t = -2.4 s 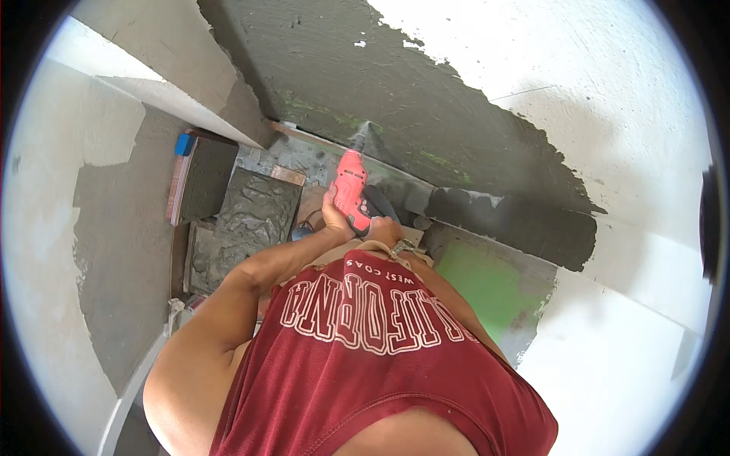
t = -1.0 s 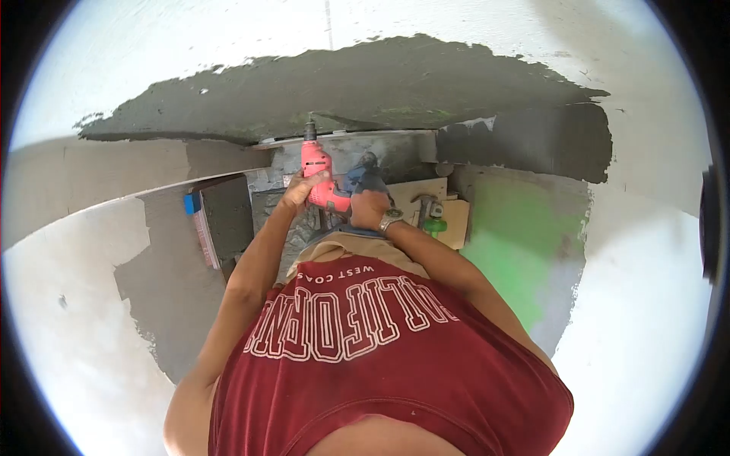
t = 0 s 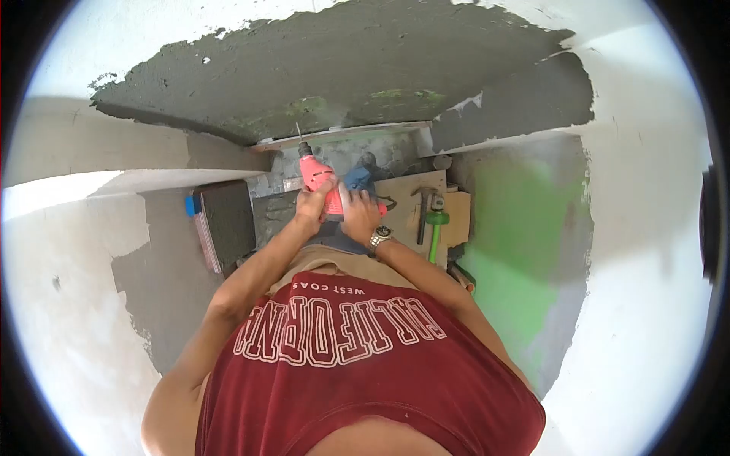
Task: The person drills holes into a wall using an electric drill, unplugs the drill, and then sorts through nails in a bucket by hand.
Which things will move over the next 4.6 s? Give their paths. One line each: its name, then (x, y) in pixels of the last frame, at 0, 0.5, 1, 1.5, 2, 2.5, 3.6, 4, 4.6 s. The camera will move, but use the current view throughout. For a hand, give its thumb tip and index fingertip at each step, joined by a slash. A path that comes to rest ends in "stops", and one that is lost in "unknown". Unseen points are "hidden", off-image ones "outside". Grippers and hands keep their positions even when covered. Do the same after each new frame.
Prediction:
red corded electric drill: (319, 182) (402, 177) (401, 174) (405, 164) (407, 163) (407, 162) (407, 159) stops
left hand: (334, 181)/(323, 185) (418, 161)/(408, 167) (416, 170)/(394, 170) (420, 157)/(401, 162) (421, 156)/(404, 163) (417, 159)/(395, 157) (417, 157)/(397, 156) (416, 156)/(402, 159) (420, 150)/(406, 152)
right hand: (345, 222)/(345, 185) (388, 202)/(403, 189) (385, 199)/(382, 188) (384, 195)/(383, 190) (392, 193)/(393, 193) (393, 189)/(390, 184) (393, 182)/(392, 180) stops

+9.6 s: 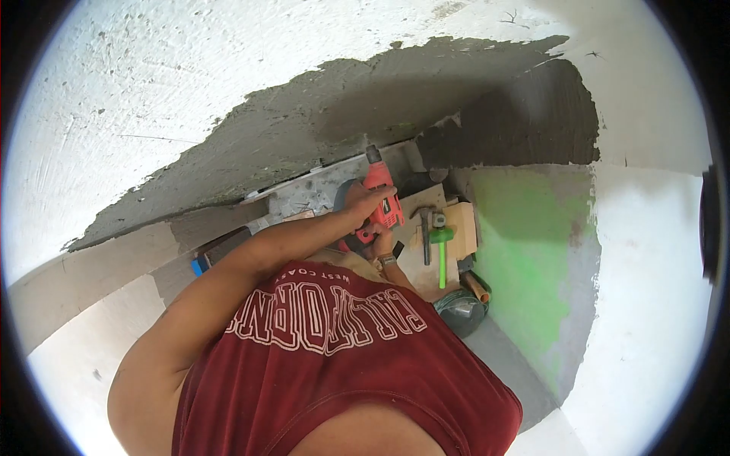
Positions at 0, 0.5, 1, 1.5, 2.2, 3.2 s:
red corded electric drill: (382, 195) (381, 194) (381, 196) (385, 208) (321, 270) outside
left hand: (390, 190)/(383, 191) (392, 189)/(383, 190) (391, 188)/(382, 190) (397, 201)/(385, 204) (312, 259)/(325, 249) outside
right hand: (370, 227)/(369, 225) (370, 225)/(368, 224) (369, 227)/(368, 223) (375, 239)/(374, 236) (326, 299)/(324, 284) (306, 313)/(306, 300)

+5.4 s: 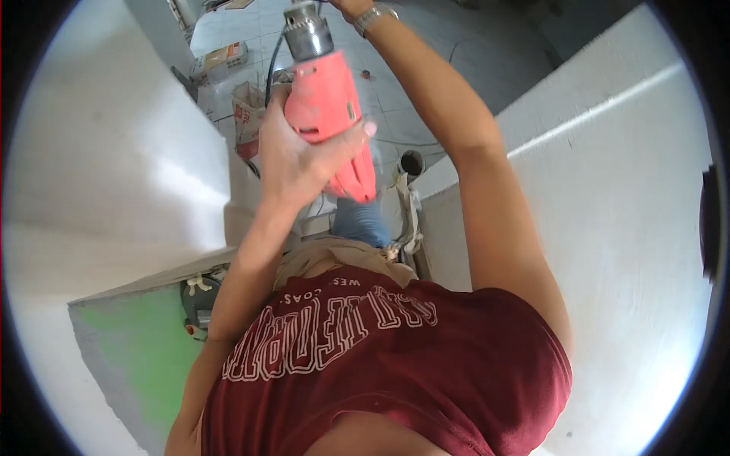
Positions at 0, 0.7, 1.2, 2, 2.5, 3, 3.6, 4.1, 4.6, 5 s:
red corded electric drill: (328, 120) outside (412, 9) (451, 29) (457, 93) (439, 155) (441, 163) stops
left hand: (371, 127)/(326, 97) outside (404, 2)/(407, 11) (456, 28)/(451, 40) (462, 94)/(453, 103) (407, 112)/(406, 114) (428, 132)/(427, 136) (436, 120)/(432, 126) (455, 119)/(451, 125) (461, 126)/(455, 134)
right hand: outside (477, 26)/(476, 32) (487, 65)/(489, 68) (448, 28)/(445, 36) (446, 85)/(452, 95) (427, 147)/(440, 156) (430, 154)/(439, 165) (448, 129)/(445, 134) (452, 128)/(447, 128) (447, 143)/(443, 146)

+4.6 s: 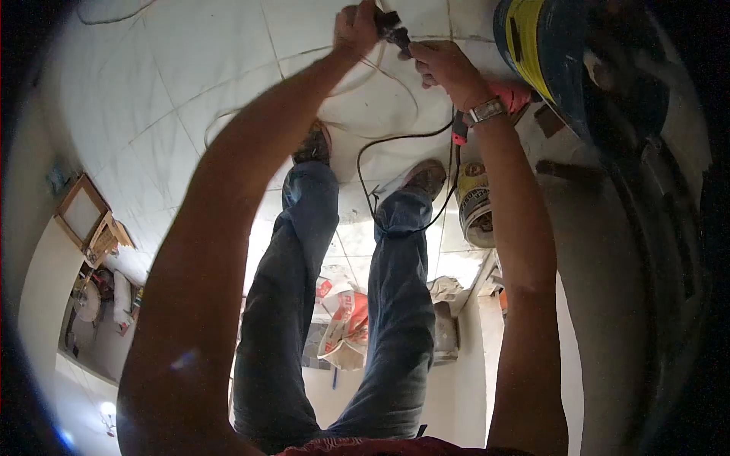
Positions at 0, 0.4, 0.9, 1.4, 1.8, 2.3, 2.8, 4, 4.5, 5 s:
black extension socket with white cord: (384, 22) (375, 9) outside stops
left hand: outside/(353, 5) outside (243, 184)/(250, 172) (164, 345)/(162, 328) unknown
right hand: (409, 53)/(402, 65) (457, 80)/(457, 87) (434, 69)/(437, 61) (449, 396)/(453, 396) (367, 374)/(368, 370) (345, 406)/(339, 403) (420, 416)/(421, 411) (412, 414)/(423, 400) (394, 377)/(389, 374) (424, 387)/(421, 382)

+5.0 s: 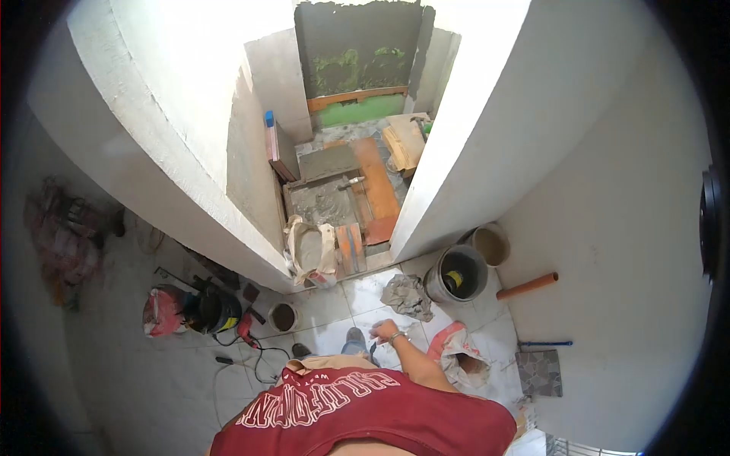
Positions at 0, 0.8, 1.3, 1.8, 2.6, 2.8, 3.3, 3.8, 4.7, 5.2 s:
small white bucket of rusty nails: (283, 317) (283, 317) (306, 320) (330, 323) stops
left hand: (276, 376)/(274, 375) (295, 358)/(297, 357) (293, 331)/(296, 330) (319, 329)/(317, 326) (372, 412)/(368, 406) (359, 381)/(358, 378) (307, 302)/(308, 297) (309, 293)/(312, 291) unknown
right hand: (369, 331)/(370, 332) (323, 339)/(324, 341) (342, 390)/(341, 392) (352, 352)/(352, 357) (331, 320)/(331, 316) (328, 317)/(326, 315) (327, 317)/(326, 316) (320, 301)/(323, 302) unknown

